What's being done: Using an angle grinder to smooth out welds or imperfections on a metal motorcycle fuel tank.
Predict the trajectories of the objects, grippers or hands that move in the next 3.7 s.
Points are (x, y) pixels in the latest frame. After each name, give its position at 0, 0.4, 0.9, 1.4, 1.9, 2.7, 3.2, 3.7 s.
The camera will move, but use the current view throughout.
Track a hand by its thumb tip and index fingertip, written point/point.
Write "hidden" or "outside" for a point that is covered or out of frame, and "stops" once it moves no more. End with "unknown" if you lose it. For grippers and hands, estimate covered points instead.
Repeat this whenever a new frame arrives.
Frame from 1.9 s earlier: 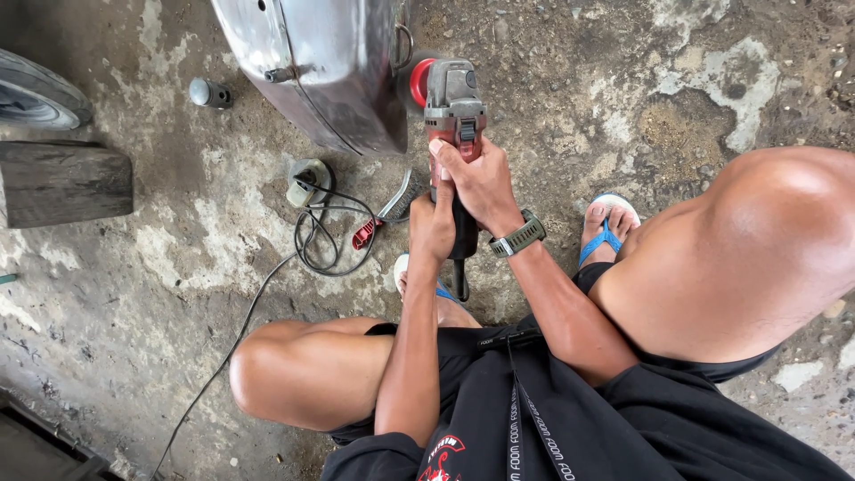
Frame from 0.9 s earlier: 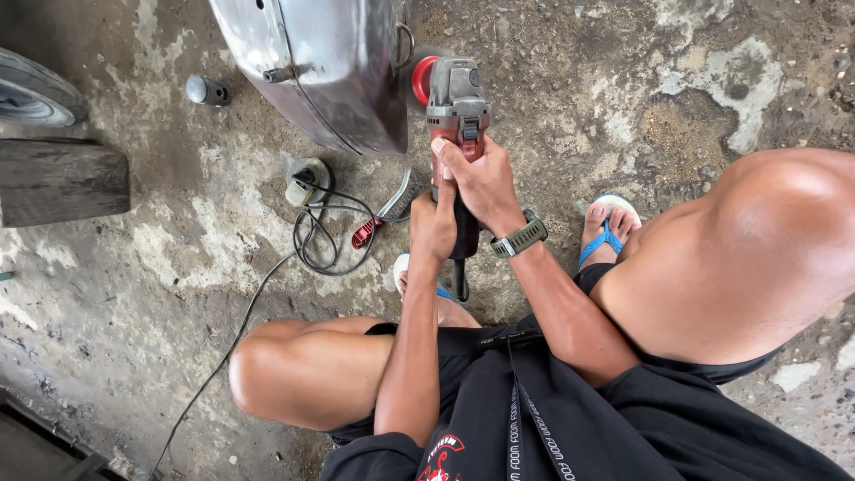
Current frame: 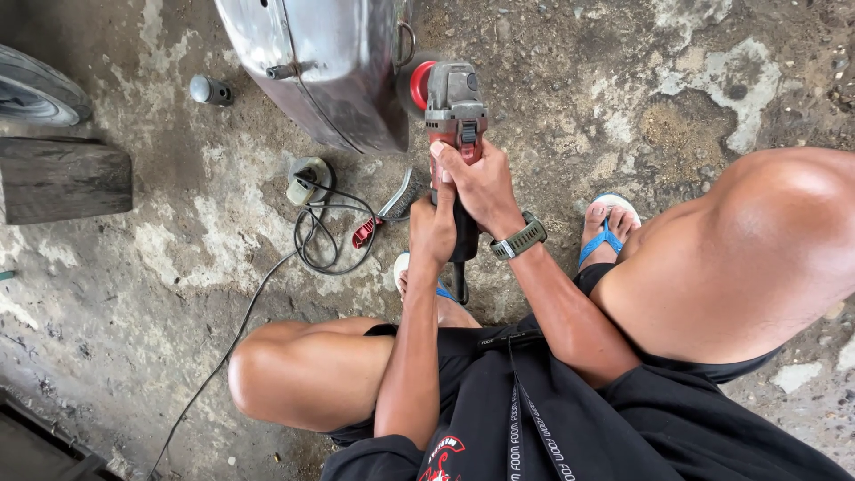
left hand: (447, 181)/(456, 220) (451, 180)/(456, 223) (454, 178)/(457, 225) (453, 181)/(454, 229) stops
right hand: (421, 149)/(432, 158) (434, 150)/(443, 162) (445, 140)/(448, 164) (449, 136)/(450, 165) (443, 139)/(447, 161) stops

